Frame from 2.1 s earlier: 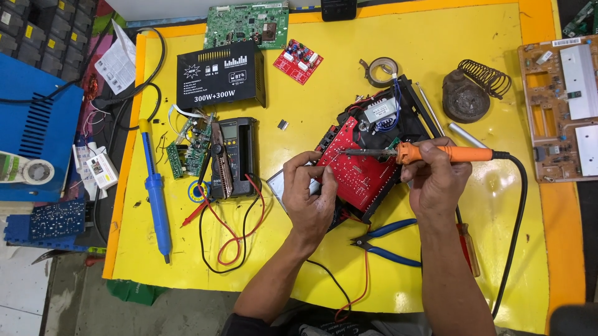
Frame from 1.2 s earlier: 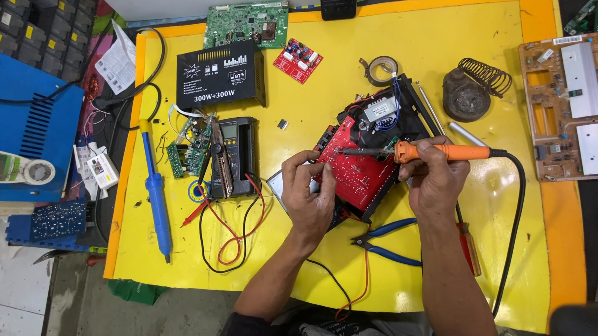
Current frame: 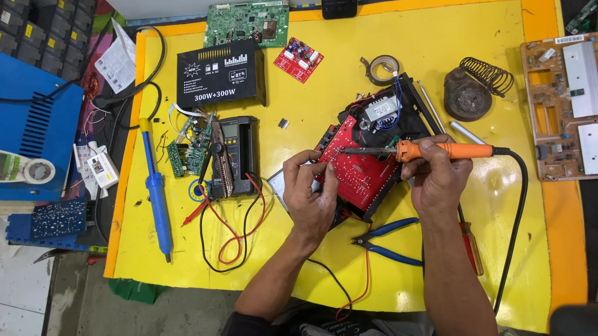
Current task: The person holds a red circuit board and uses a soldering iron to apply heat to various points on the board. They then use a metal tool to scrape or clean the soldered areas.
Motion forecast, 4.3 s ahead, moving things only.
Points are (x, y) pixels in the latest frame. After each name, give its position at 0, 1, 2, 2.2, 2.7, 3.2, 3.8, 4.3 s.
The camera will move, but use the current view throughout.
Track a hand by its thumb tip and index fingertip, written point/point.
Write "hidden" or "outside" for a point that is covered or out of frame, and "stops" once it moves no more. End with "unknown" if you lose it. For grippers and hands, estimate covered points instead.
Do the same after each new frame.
orange soldering iron: (420, 150) (378, 218) (365, 219) (370, 223) (373, 222) (566, 168) (524, 107) (519, 106)
left hand: (329, 165)/(327, 168) (316, 164)/(316, 162) (315, 165)/(314, 164) (315, 165)/(313, 163) (308, 157)/(307, 157) (307, 156)/(307, 156) (311, 163)/(300, 152) (320, 169)/(310, 148)
right hand: (423, 142)/(421, 146) (371, 227)/(376, 216) (361, 222)/(357, 221) (363, 229)/(365, 228) (367, 229)/(371, 224) (574, 174)/(589, 158) (522, 104)/(531, 94) (412, 220)/(424, 210)

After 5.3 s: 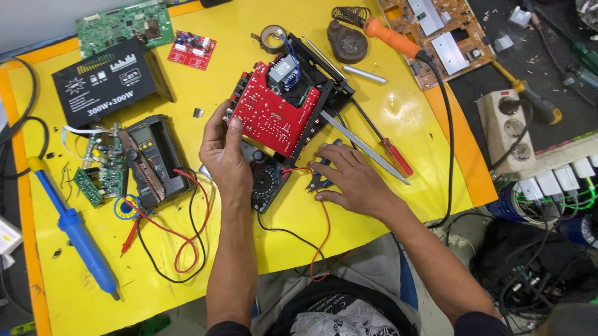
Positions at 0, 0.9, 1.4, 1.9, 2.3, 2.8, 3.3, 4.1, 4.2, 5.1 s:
large red circuit board: (274, 114) (264, 102) (262, 99) (260, 94) stops
long metal tweezers: (364, 147) (354, 139) (299, 12) (328, 49) (301, 104) (299, 109) (315, 98) (317, 111) (319, 108) (313, 111)
left hand: (239, 120)/(227, 102) (227, 107)/(223, 89) (224, 102)/(220, 85) (230, 98)/(220, 81) (227, 96)/(219, 80) (226, 97)/(218, 80) (227, 97)/(219, 80) (229, 98)/(220, 81) stops
right hand: (314, 195)/(312, 166) (355, 148)/(367, 142) (313, 68)/(305, 54) (295, 67)/(312, 54) (270, 99)/(284, 103) (270, 106)/(279, 107) (276, 98)/(290, 92) (278, 110)/(288, 97) stops

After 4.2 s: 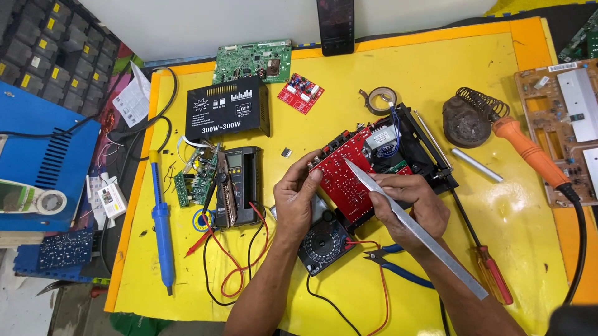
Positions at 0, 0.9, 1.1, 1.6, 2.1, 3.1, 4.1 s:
large red circuit board: (351, 175) (352, 175) (351, 175) (348, 175) (350, 175) (355, 184) (415, 243)
long metal tweezers: (413, 227) (406, 230) (403, 228) (403, 225) (405, 228) (437, 199) hidden
left hand: (320, 173)/(317, 151) (321, 174)/(318, 151) (320, 173)/(317, 152) (319, 171)/(315, 150) (320, 171)/(316, 150) (325, 187)/(314, 159) (380, 269)/(384, 238)
right hand: (363, 197)/(381, 187) (362, 199)/(381, 190) (359, 198)/(376, 190) (357, 196)/(373, 192) (362, 194)/(375, 194) (444, 212)/(441, 207) (465, 254)/(446, 235)

